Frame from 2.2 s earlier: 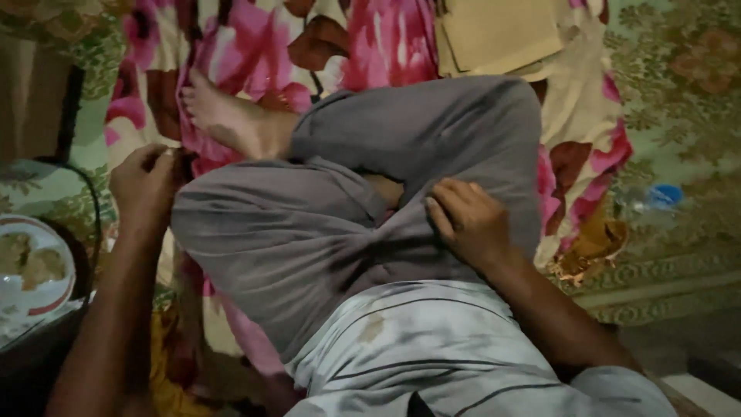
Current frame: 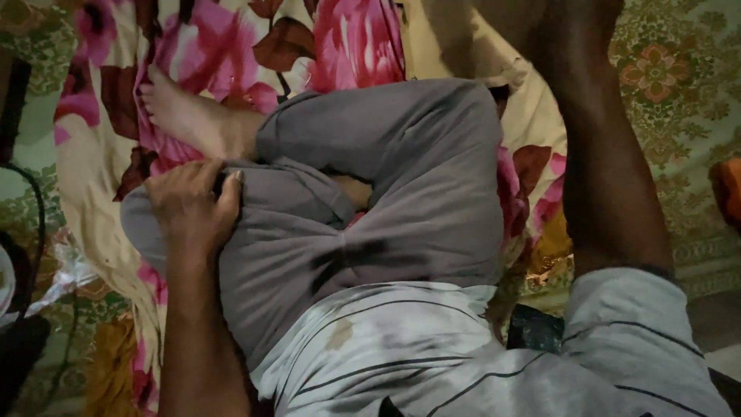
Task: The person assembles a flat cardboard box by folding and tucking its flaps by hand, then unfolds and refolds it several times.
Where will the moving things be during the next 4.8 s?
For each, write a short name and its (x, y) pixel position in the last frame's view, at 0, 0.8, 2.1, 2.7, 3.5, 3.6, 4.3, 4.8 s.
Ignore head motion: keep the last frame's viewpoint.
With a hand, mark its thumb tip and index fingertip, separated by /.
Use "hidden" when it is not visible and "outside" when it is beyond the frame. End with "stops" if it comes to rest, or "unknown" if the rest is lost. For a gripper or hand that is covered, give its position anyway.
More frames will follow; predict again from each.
brown die-cut cardboard box: hidden (371, 184) (389, 204) (386, 202) (391, 201) (391, 201) (390, 197) (383, 201)
left hand: (233, 178)/(224, 165) (212, 179)/(202, 169) (289, 178)/(288, 170) (288, 188)/(292, 177) (291, 192)/(290, 180) (291, 193)/(289, 180) (287, 191)/(289, 178) (280, 186)/(282, 177)

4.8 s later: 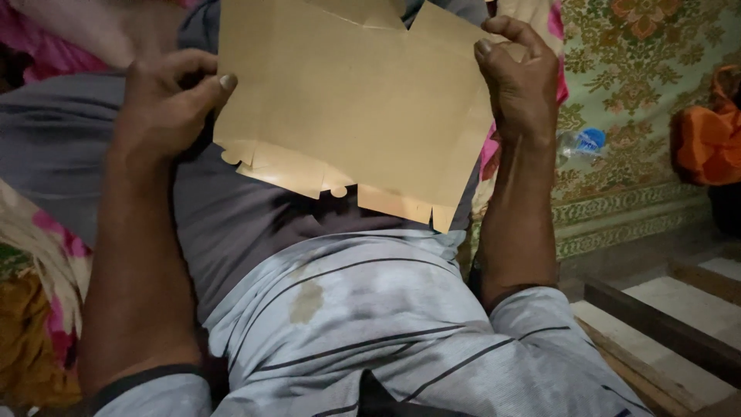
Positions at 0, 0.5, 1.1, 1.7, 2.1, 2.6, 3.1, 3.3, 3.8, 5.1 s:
brown die-cut cardboard box: (353, 104) (351, 97) (358, 91) (355, 91) (346, 76) (355, 63) (364, 78) (367, 86) (382, 80) (346, 68)
left hand: (225, 85)/(228, 74) (213, 78)/(221, 71) (218, 82)/(226, 75) (226, 83)/(238, 79) (218, 74)/(226, 84) (233, 80)/(246, 87) (223, 67)/(236, 76) (212, 66)/(229, 75) (258, 105)/(260, 90) (260, 99)/(243, 60)
right hand: (484, 50)/(492, 25) (478, 86)/(474, 71) (476, 101)/(471, 92) (486, 58)/(495, 38) (331, 193)/(343, 135) (309, 173)/(304, 172) (335, 194)/(334, 194) (367, 192)/(370, 191) (420, 147)/(424, 126) (396, 122)/(445, 67)

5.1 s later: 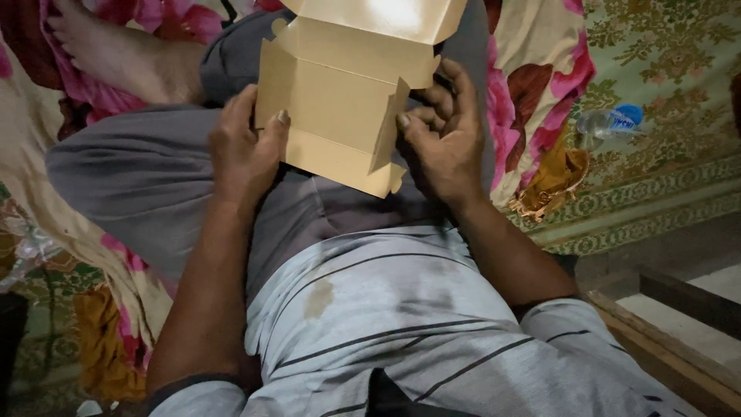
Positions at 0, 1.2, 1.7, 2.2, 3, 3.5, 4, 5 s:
brown die-cut cardboard box: (350, 81) (323, 76) (298, 77) (307, 81) (300, 80) (299, 75) (294, 69) (309, 58)
left hand: (277, 122)/(259, 89) (339, 143)/(345, 153) (308, 132)/(314, 143) (325, 142)/(328, 156) (346, 159)/(330, 141) (324, 142)/(323, 142) (328, 134)/(327, 138) (362, 87)/(358, 115)
right hand: (404, 124)/(444, 63) (395, 117)/(403, 79) (355, 170)/(354, 149) (348, 171)/(341, 153) (380, 120)/(367, 125) (380, 125)/(383, 94) (345, 135)/(360, 108) (359, 132)/(374, 108)

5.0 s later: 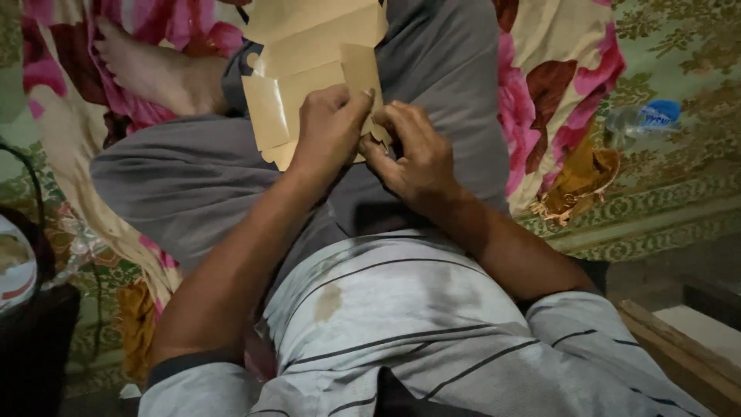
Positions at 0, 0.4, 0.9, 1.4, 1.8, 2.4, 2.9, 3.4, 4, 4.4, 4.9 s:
brown die-cut cardboard box: (313, 67) (318, 66) (249, 92) (240, 114) (231, 133) (243, 135) (245, 135) (246, 131) (248, 122) (248, 120) (254, 120)
left hand: (365, 92)/(361, 120) (324, 87)/(336, 115) (310, 164)/(317, 155) (306, 172)/(313, 164) (318, 176)/(327, 167) (311, 169)/(328, 178) (312, 175)/(325, 202) (307, 177)/(317, 205) (305, 164)/(318, 182) (298, 166)/(312, 173) (282, 158)/(298, 164)
right hand: (362, 136)/(375, 112) (374, 137)/(384, 116) (354, 182)/(360, 181) (338, 200)/(343, 169) (327, 204)/(314, 162) (347, 179)/(349, 176) (350, 175)/(364, 174) (349, 188)/(359, 187) (333, 204)/(351, 179) (354, 175)/(359, 174) (356, 181)/(353, 176)

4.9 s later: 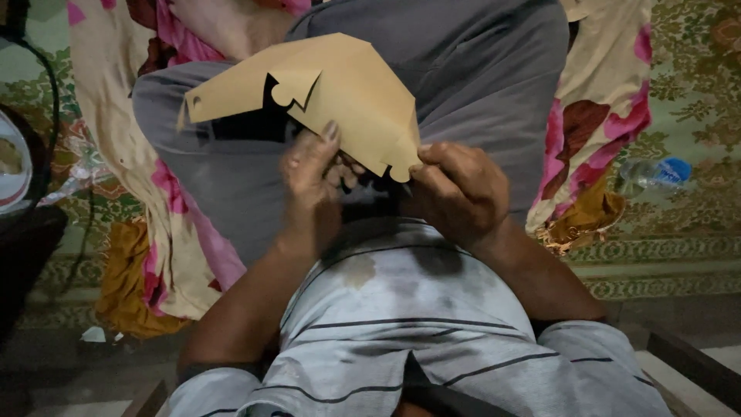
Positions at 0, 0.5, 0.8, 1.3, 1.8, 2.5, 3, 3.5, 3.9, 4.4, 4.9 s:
brown die-cut cardboard box: (322, 83) (317, 87) (316, 89) (316, 93) (320, 94) (316, 102) (306, 100) stops
left hand: (335, 130)/(345, 141) (347, 136)/(349, 160) (354, 141)/(356, 164) (355, 157)/(365, 168) (359, 159)/(366, 172) (360, 163)/(369, 174) (378, 174)/(385, 174) (374, 174)/(381, 176) (363, 166)/(370, 177) (363, 166)/(374, 169) (362, 163)/(373, 170)
right hand: (407, 174)/(410, 167) (407, 165)/(411, 162) (402, 182)/(404, 167) (398, 156)/(410, 128) (386, 168)/(407, 134) (398, 171)/(417, 164) (405, 165)/(410, 161) (401, 176)/(404, 157) (402, 171)/(420, 170) stops

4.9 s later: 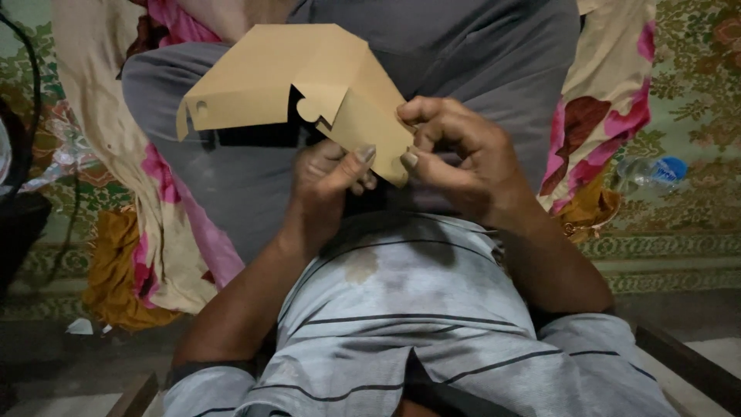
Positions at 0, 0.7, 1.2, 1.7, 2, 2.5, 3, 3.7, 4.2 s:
brown die-cut cardboard box: (308, 81) (302, 75) (301, 73) (304, 67) (314, 67) (328, 74) (320, 67) (328, 63) (328, 64)

